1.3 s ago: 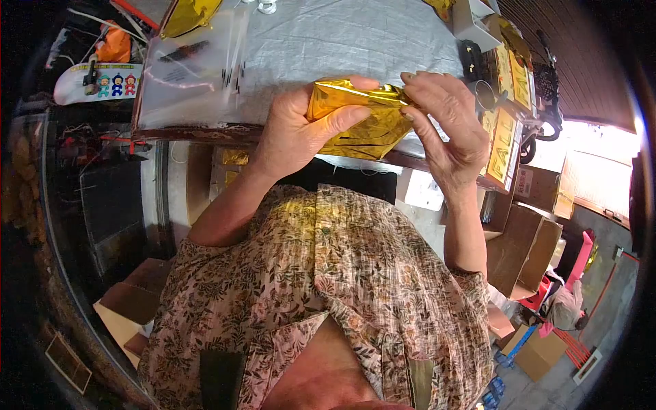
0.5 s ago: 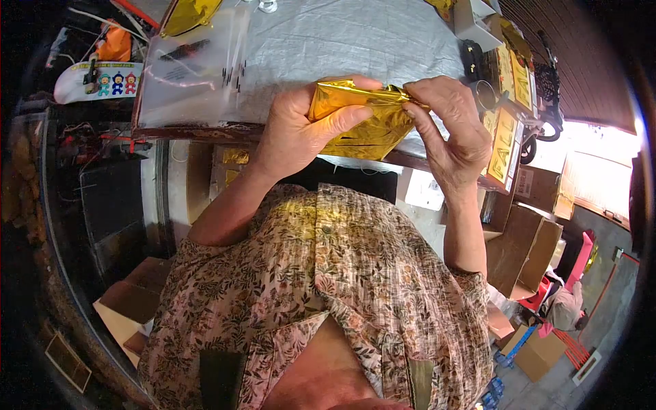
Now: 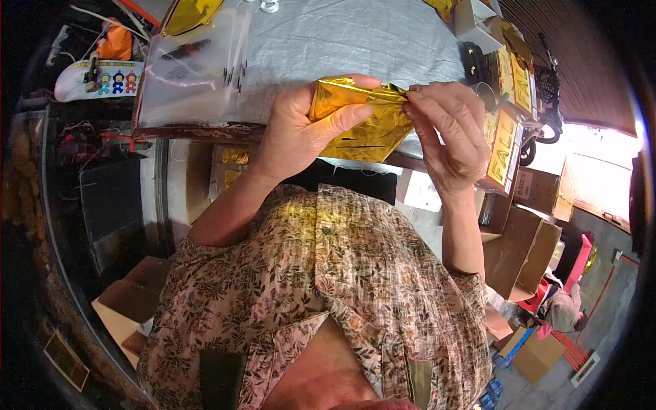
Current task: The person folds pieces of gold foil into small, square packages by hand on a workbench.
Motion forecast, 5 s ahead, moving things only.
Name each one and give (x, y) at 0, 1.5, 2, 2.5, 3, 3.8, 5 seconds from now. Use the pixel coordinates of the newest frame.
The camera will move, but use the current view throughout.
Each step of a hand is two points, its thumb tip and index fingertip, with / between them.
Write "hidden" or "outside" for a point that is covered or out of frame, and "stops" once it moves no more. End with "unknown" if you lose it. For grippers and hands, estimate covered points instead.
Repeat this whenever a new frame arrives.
gold foil package: (364, 121) (366, 123) (365, 124) (362, 107) (363, 74) (358, 67) (358, 66)
left hand: (364, 111)/(375, 86) (366, 116)/(375, 88) (360, 109)/(368, 82) (354, 102)/(361, 73) (350, 77)/(382, 62) (358, 98)/(375, 85) (367, 88)/(368, 82)
right hand: (409, 110)/(414, 94) (402, 116)/(404, 106) (398, 101)/(397, 82) (398, 103)/(408, 68) (396, 80)/(391, 68) (398, 95)/(381, 79) (396, 122)/(378, 106)

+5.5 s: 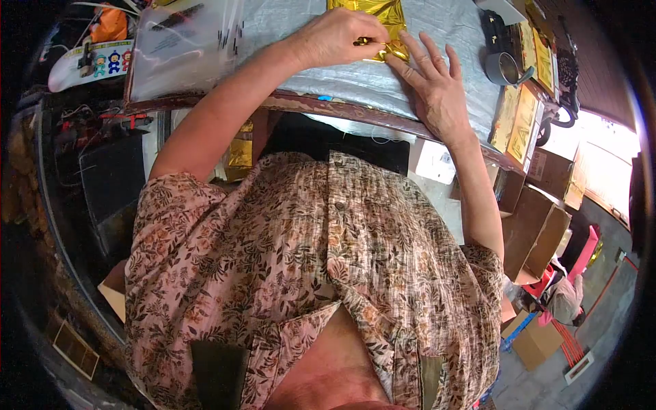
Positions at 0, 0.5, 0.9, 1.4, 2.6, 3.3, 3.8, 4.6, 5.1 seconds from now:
gold foil package: (369, 24) (367, 20) (367, 25) (368, 25) (367, 27) (367, 25) (367, 26) (380, 27) (409, 39)
left hand: (379, 45)/(381, 40) (377, 50)/(386, 41) (376, 57)/(386, 49) (372, 58)/(387, 51) (361, 52)/(388, 36) (365, 46)/(372, 46) (364, 62)/(378, 47) (365, 39)/(366, 34) (377, 5)/(400, 7)
right hand: (412, 79)/(388, 55) (414, 81)/(388, 52) (419, 85)/(393, 58) (403, 66)/(399, 49) (398, 64)/(398, 49) (402, 66)/(400, 51) (421, 60)/(402, 44) (412, 60)/(400, 38) (445, 39)/(436, 30)

